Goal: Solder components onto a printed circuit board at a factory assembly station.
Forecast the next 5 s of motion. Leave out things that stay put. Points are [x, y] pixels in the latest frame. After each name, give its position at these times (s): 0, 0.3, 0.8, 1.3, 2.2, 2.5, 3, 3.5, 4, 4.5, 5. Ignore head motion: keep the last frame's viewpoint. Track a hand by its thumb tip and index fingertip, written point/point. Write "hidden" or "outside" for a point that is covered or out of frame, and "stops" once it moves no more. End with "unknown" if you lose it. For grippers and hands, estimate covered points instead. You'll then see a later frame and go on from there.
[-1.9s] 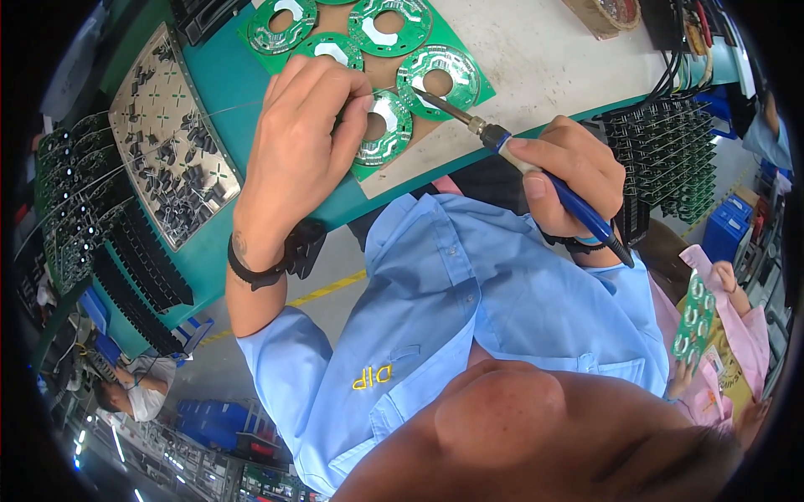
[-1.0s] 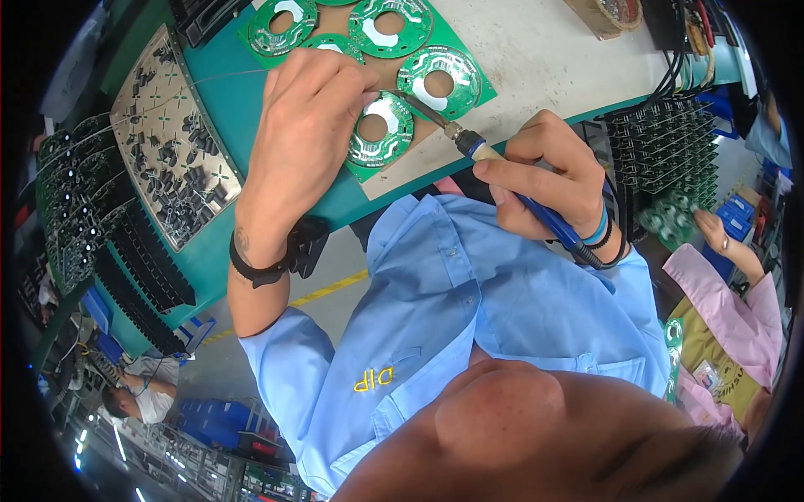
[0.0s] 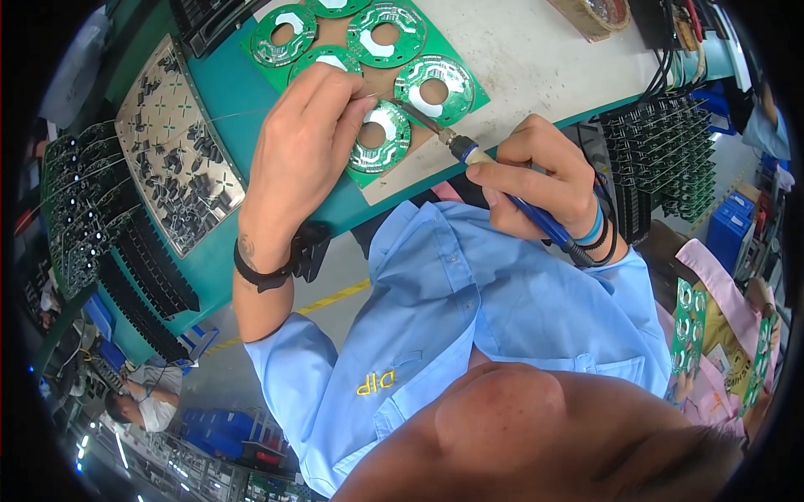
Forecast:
blue-handled soldering iron: [480, 161] [623, 76] [535, 147] [504, 152] [519, 136] [514, 128] [517, 121] [516, 120] [519, 119] [519, 117] [576, 99]
thin solder wire: [239, 114] [233, 120] [241, 107] [247, 106] [247, 105] [246, 105] [247, 104] [250, 105] [252, 103] [253, 101] [213, 127]
left hand: [367, 104]/[358, 92] [362, 108]/[361, 92] [363, 114]/[377, 97] [370, 116]/[382, 96] [367, 107]/[380, 92] [370, 108]/[381, 92] [372, 108]/[385, 91] [371, 115]/[384, 96] [375, 110]/[385, 90] [376, 113]/[390, 93] [338, 86]/[335, 76]
right hand: [494, 182]/[475, 173] [590, 87]/[597, 60] [545, 167]/[541, 137] [511, 164]/[502, 141] [533, 156]/[528, 129] [529, 145]/[521, 120] [530, 136]/[523, 110] [532, 135]/[525, 108] [535, 135]/[527, 106] [538, 134]/[529, 103] [588, 115]/[581, 81]

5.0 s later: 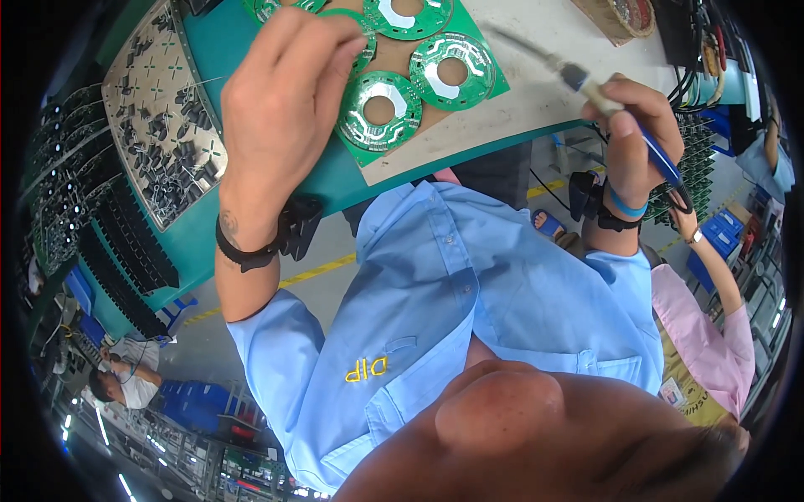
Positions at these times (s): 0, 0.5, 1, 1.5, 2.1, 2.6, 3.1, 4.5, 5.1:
blue-handled soldering iron: [598, 97] [629, 112] [505, 121] [491, 118] [474, 114] [487, 103] [497, 80] [501, 73] [566, 99]
thin solder wire: [207, 80] [192, 76] [208, 61] [213, 60] [216, 58] [216, 58] hidden [214, 65] [188, 59]
left hand: [351, 47]/[350, 36] [332, 45]/[325, 35] [344, 55]/[343, 41] stops
right hand: [608, 115]/[606, 81] [628, 139]/[636, 102] [514, 139]/[513, 115] unknown

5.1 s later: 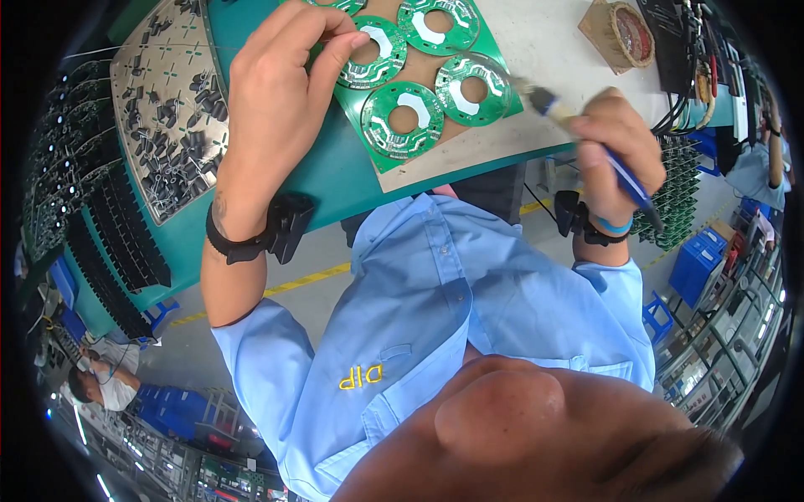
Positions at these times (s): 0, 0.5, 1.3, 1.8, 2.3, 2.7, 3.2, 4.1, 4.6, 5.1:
blue-handled soldering iron: [565, 117] [611, 109] [509, 108] [506, 112] [511, 116] [669, 101] [570, 50] [486, 15] [629, 60] [641, 102]
thin solder wire: [211, 45] [238, 34] [244, 41] [248, 24] [209, 47] [219, 50] [226, 64] [238, 57] [236, 47] [230, 40]
round solder waste cup on cardboard base: [626, 35] [626, 35] [626, 35] [626, 35] [626, 35] [626, 35] [626, 35] [626, 35] [626, 35] [575, 27]
left hand: [359, 35]/[340, 29] [363, 46]/[365, 37] [366, 51]/[373, 40] [374, 49]/[383, 35] [350, 30]/[345, 26] [356, 38]/[350, 31] [364, 58]/[360, 49] [366, 63]/[367, 53] [367, 49]/[352, 41] [359, 36]/[356, 27]
right hand: [586, 135]/[582, 112] [617, 124]/[626, 99] [524, 139]/[517, 113] [520, 142]/[516, 118] [527, 144]/[524, 121] [648, 119]/[654, 98] [599, 47]/[575, 31] outside [660, 94]/[641, 58] [665, 134]/[653, 95]

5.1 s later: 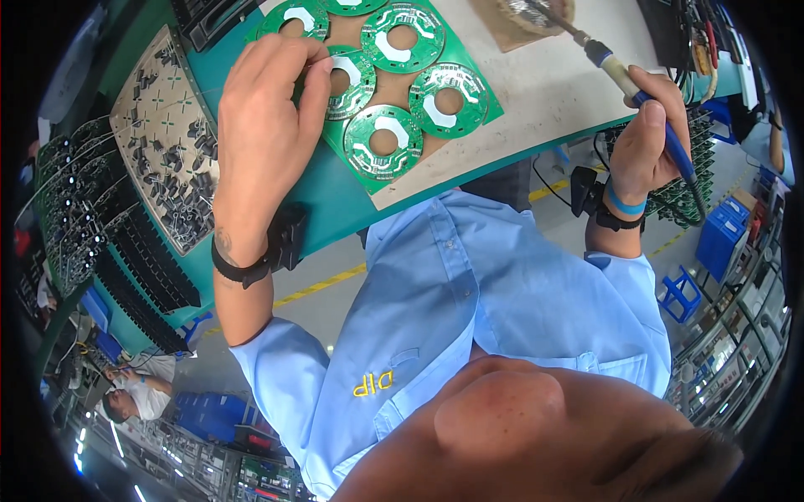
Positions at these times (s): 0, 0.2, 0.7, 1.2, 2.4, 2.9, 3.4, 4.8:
blue-handled soldering iron: [619, 75] [614, 73] [601, 73] [497, 103] [471, 100] [472, 113] [466, 109] [488, 99]
thin solder wire: [205, 100] [208, 92] [212, 100] [214, 107] [216, 98] [213, 74] [215, 69] [211, 84]
round solder waste cup on cardboard base: [533, 9] [513, 7] [520, 0] stops
left hand: [321, 67]/[315, 60] [323, 70]/[317, 62] [328, 71]/[321, 63] [336, 76]/[331, 71] [338, 68]/[334, 63] [331, 63]/[332, 50] [335, 56]/[337, 41] [338, 55]/[335, 46]
right hand: [650, 107]/[633, 65] [639, 97]/[625, 65] [612, 96]/[616, 77] [530, 136]/[513, 105] [499, 125]/[486, 96] [500, 145]/[479, 125] [494, 139]/[470, 121] [518, 126]/[507, 98]

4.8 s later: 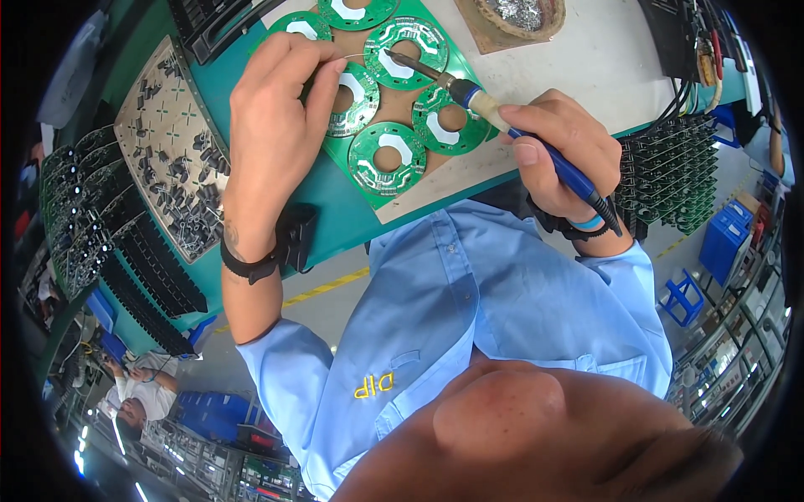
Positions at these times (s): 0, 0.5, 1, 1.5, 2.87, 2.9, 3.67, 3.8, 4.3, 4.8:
blue-handled soldering iron: [487, 109] [476, 111] [486, 101] [484, 92] [449, 79] [446, 78] [428, 81] [426, 79] [444, 70] [436, 55]
thin solder wire: [214, 94] [223, 93] [222, 89] [223, 92] [186, 109] [186, 108] [194, 106] [191, 108] [192, 109] [201, 104]
left hand: [339, 64]/[335, 55] [348, 66]/[345, 55] [346, 62]/[344, 51] [358, 63]/[356, 54] [298, 58]/[288, 55] [300, 59]/[290, 55] [310, 58]/[299, 54] [308, 60]/[298, 56] [296, 48]/[285, 46] [312, 50]/[302, 47]
right hand: [517, 137]/[506, 109] [496, 139]/[490, 109] [516, 126]/[502, 99] [509, 114]/[496, 91] [484, 113]/[466, 74] [479, 112]/[462, 73] [468, 116]/[445, 79] [467, 116]/[445, 79] [485, 101]/[463, 64] [478, 78]/[453, 50]

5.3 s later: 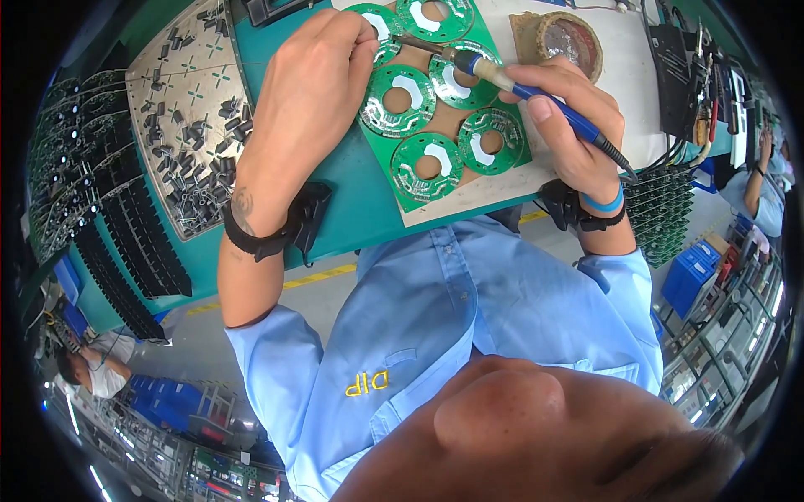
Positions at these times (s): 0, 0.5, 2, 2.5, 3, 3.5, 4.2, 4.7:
blue-handled soldering iron: [492, 74] [493, 73] [553, 113] [509, 86] [498, 85] [496, 85] [501, 91] [526, 88]
left hand: [373, 44]/[363, 36] [373, 46]/[364, 37] [366, 35]/[358, 32] [372, 33]/[367, 22] [374, 34]/[369, 30] [379, 36]/[376, 27] [371, 26]/[363, 17] [363, 23]/[356, 17]
right hand: [524, 100]/[508, 72] [529, 100]/[509, 72] [590, 152]/[583, 117] [535, 121]/[527, 93] [533, 125]/[514, 97] [528, 123]/[511, 97] [533, 130]/[517, 104] [553, 129]/[544, 101]

